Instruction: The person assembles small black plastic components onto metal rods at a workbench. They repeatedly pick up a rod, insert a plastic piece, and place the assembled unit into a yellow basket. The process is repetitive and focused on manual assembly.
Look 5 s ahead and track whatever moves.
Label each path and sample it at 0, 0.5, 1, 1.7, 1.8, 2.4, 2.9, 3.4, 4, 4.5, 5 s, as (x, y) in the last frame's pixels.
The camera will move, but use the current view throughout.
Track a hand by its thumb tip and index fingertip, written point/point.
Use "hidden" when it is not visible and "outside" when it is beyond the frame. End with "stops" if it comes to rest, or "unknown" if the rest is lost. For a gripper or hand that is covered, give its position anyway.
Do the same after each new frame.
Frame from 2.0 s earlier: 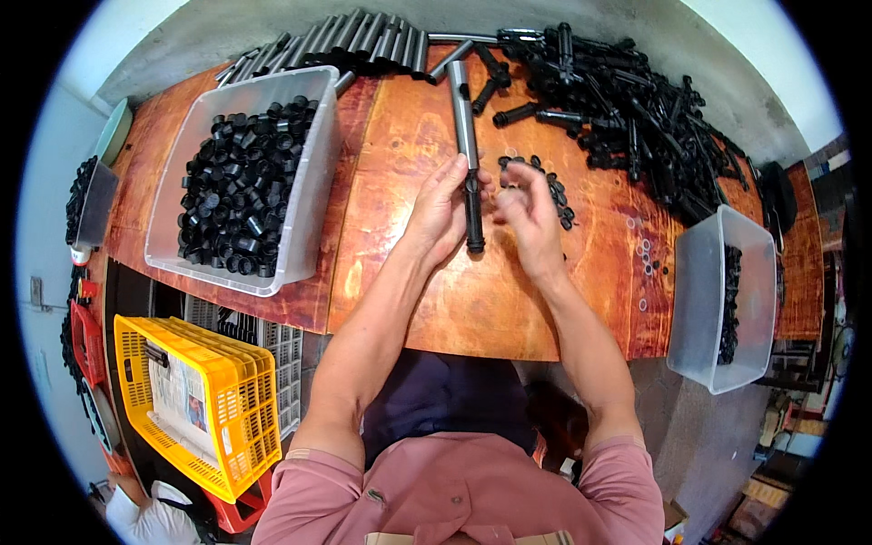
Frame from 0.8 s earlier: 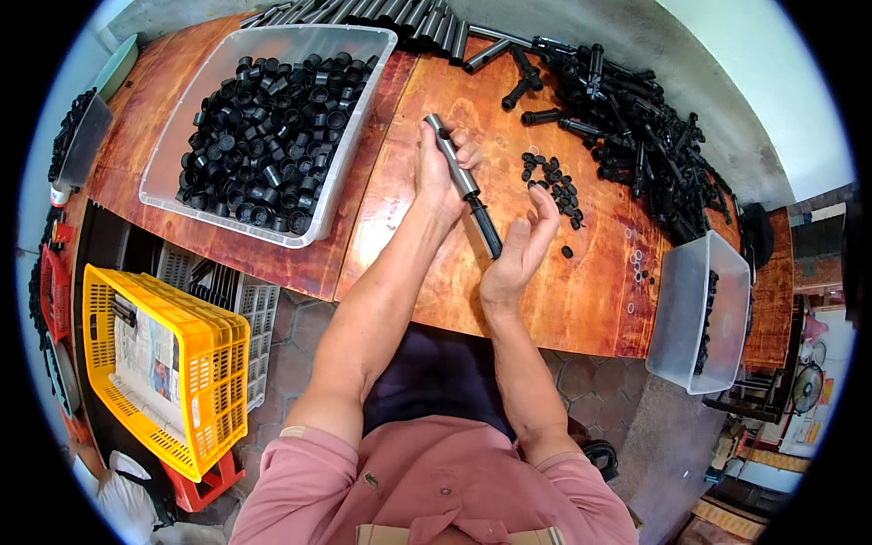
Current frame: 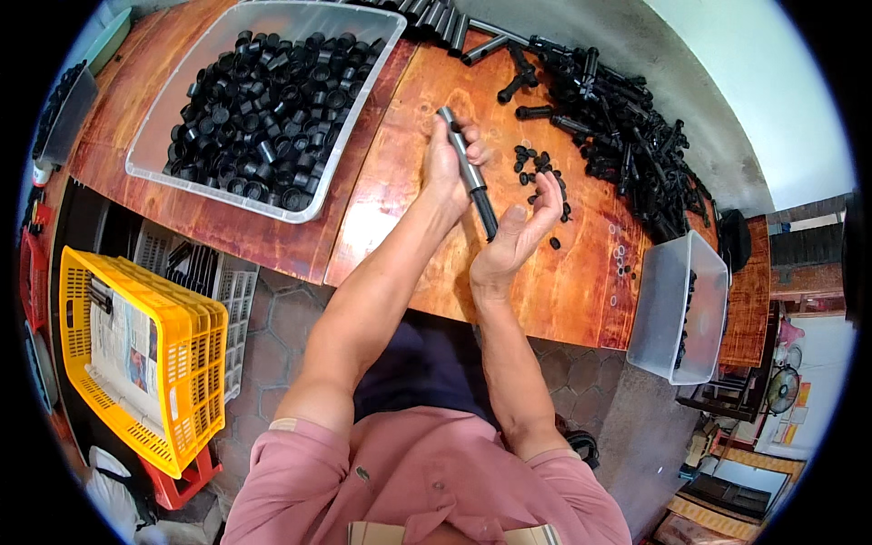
gray metal tube with side hole: (462, 150) (468, 153) (474, 151) (471, 140) (470, 140) (464, 140) (469, 144) (461, 144) (465, 154) (474, 163) (479, 171)
long black plastic insert: (485, 213) (487, 217) (493, 208) (497, 195) (496, 195) (493, 193) (491, 198) (486, 199) (492, 207) (496, 214) (497, 220)
left hand: (434, 115)/(464, 124) (442, 117)/(474, 125) (447, 110)/(474, 122) (459, 106)/(473, 110) (458, 104)/(470, 112) (459, 104)/(464, 115) (467, 106)/(468, 117) (442, 101)/(458, 115) (434, 109)/(462, 127) (445, 117)/(471, 134) (454, 125)/(476, 142)
right hand: (526, 206)/(540, 176) (540, 198)/(536, 177) (546, 188)/(523, 175) (508, 194)/(485, 196) (508, 191)/(482, 197) (481, 193)/(496, 193) (477, 195)/(486, 211) (470, 200)/(482, 209) (546, 161)/(507, 158) stops

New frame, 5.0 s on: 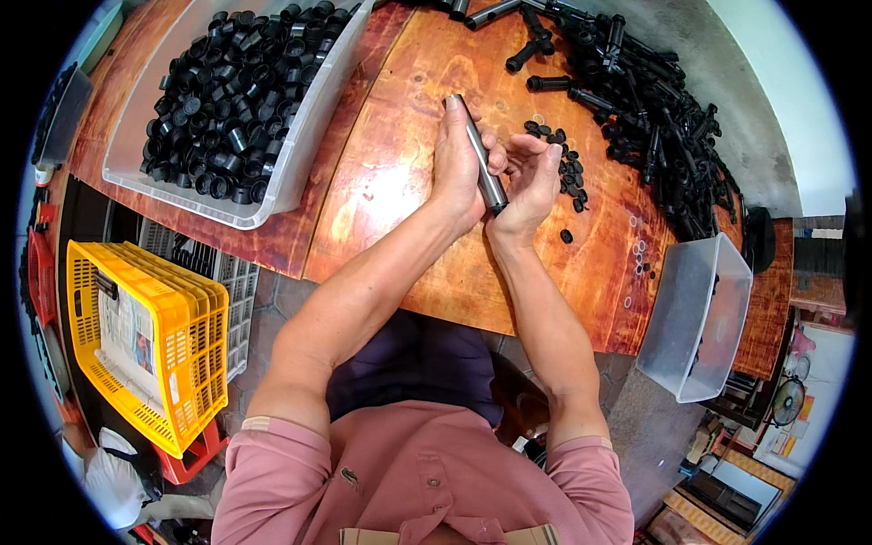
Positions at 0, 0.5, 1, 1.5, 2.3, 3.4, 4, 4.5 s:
gray metal tube with side hole: (478, 151) (475, 149) (465, 145) (463, 143) (505, 128) (512, 114) (485, 141) (465, 159)
round black plastic end cap: hidden hidden hidden hidden hidden hidden (417, 121) (448, 148)
left hand: (448, 99)/(475, 118) (449, 98)/(481, 117) (450, 88)/(485, 105) (437, 84)/(472, 115) (481, 106)/(506, 96) (264, 80)/(264, 65) (416, 142)/(430, 104) (444, 146)/(457, 128)
right hand: (560, 149)/(516, 140) (537, 147)/(509, 132) (575, 149)/(552, 137) (467, 169)/(493, 153) (492, 151)/(502, 139) (497, 141)/(509, 128) (482, 165)/(489, 144) (461, 171)/(478, 161)

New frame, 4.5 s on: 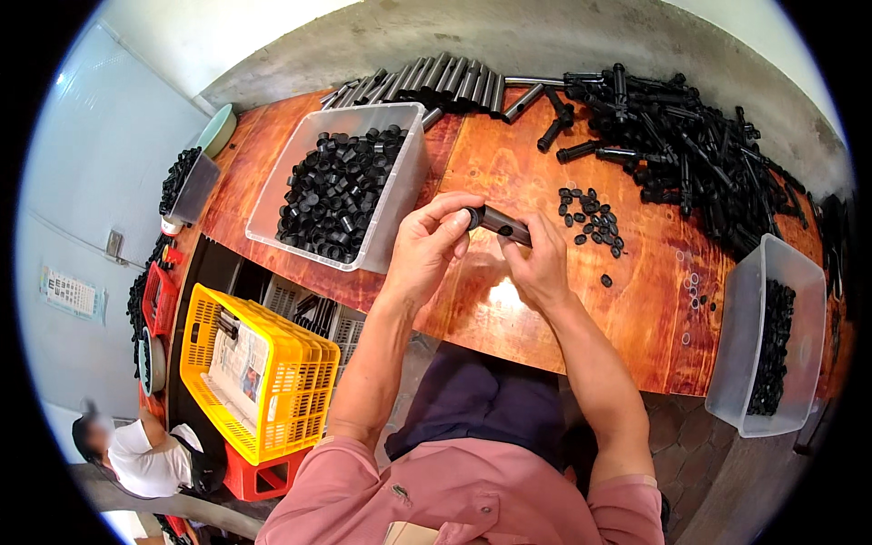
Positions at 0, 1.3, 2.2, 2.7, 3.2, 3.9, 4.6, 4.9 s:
gray metal tube with side hole: (507, 228) (504, 232) (496, 240) (495, 253) (494, 251) (492, 235) (507, 224) (523, 205)
round black plastic end cap: (473, 217) (474, 215) (463, 223) (460, 239) hidden hidden hidden hidden
left hand: (468, 216)/(479, 202) (466, 205)/(477, 197) (452, 205)/(480, 201) (459, 224)/(491, 210) (466, 219)/(493, 223) (465, 183)/(497, 210) (498, 179)/(516, 185) (515, 176)/(531, 182)
right hand: (505, 237)/(517, 227) (503, 242)/(515, 229) (489, 255)/(505, 245) (489, 269)/(495, 251) (486, 259)/(504, 240) (486, 251)/(497, 233) (504, 235)/(517, 222) (512, 219)/(524, 208)

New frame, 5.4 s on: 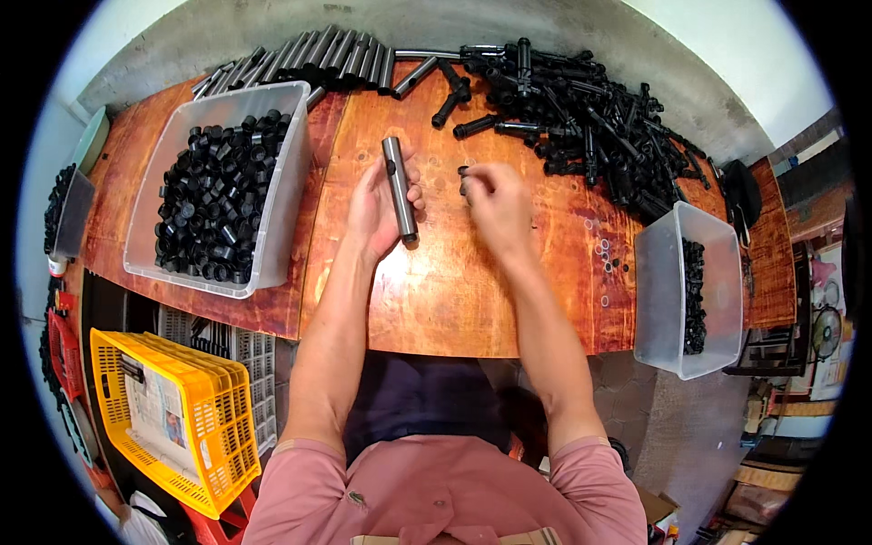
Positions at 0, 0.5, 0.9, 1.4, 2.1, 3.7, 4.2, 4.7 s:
gray metal tube with side hole: (399, 188) (415, 189) (422, 199) (437, 211) (438, 237) stops
small black oval button: hidden hidden (515, 186) (525, 174) (458, 213) (451, 215) stops
left hand: (381, 155)/(411, 150) (408, 166)/(427, 172) (423, 178)/(434, 175) (440, 193)/(455, 182) (452, 206)/(469, 205) (448, 202)/(459, 211) (445, 200)/(464, 208) (443, 196)/(469, 209)
right hand: (473, 180)/(472, 176) (521, 184)/(526, 181) (517, 189)/(524, 184) (523, 181)/(529, 173) (469, 216)/(464, 202) (457, 212)/(451, 186) (463, 203)/(450, 185) (467, 200)/(455, 179)

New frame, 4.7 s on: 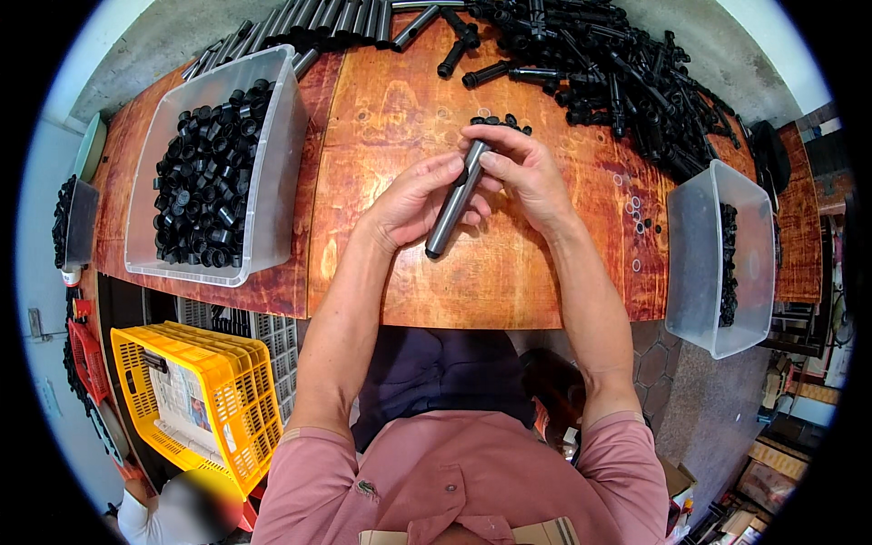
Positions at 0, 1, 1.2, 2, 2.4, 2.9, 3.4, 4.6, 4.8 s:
gray metal tube with side hole: (458, 198) (453, 205) (459, 204) (461, 174) (452, 172) (451, 166) (452, 166) (445, 166) (442, 167)
small black oval button: (463, 174) (457, 181) (462, 181) (458, 153) (441, 151) hidden hidden hidden hidden
left hand: (454, 152)/(485, 165) (452, 158)/(485, 168) (455, 157)/(486, 165) (453, 142)/(447, 129) (437, 135)/(444, 129) (430, 129)/(440, 121) (435, 131)/(442, 126) (433, 139)/(440, 135) (421, 131)/(437, 136)
right hand: (482, 156)/(467, 133) (481, 158)/(465, 140) (480, 157)/(465, 138) (463, 166)/(471, 151) (462, 163)/(469, 142) (460, 154)/(451, 160) (455, 154)/(447, 160) (440, 172)/(442, 153) (445, 162)/(433, 159)

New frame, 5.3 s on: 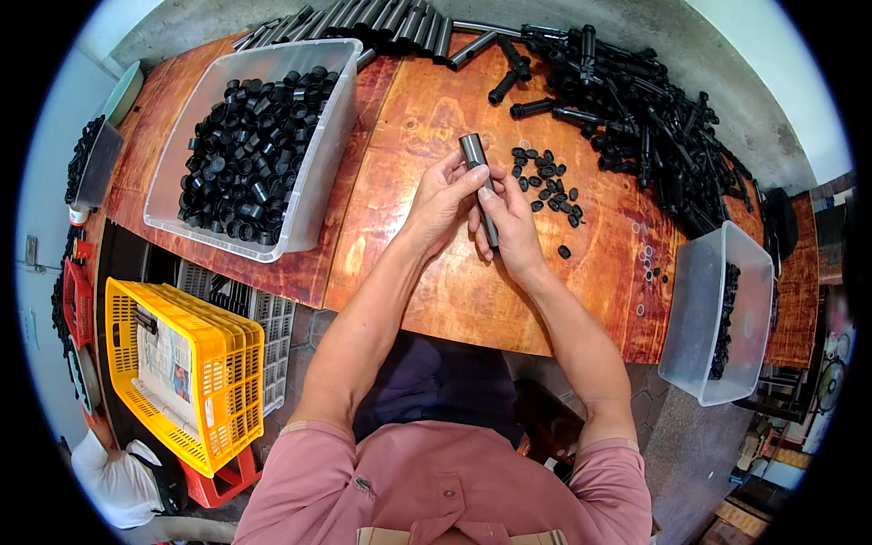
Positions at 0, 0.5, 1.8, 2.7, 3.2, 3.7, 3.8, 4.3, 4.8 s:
gray metal tube with side hole: (482, 189) (477, 188) (568, 195) (288, 471) (146, 436) (176, 381) stops
left hand: (486, 168)/(485, 154) (473, 156)/(483, 151) (459, 155)/(463, 145) (345, 342)/(362, 333) (162, 368)/(169, 366) (204, 337)/(208, 350) (211, 342)/(214, 352) (222, 352)/(225, 358) (189, 355)/(190, 355)
right hand: (484, 185)/(475, 174) (478, 192)/(476, 176) (460, 208)/(460, 175) (516, 166)/(494, 153) (522, 153)/(504, 144) (527, 157)/(512, 153) (526, 158)/(513, 155) (529, 162)/(516, 160) (514, 171)/(502, 174)

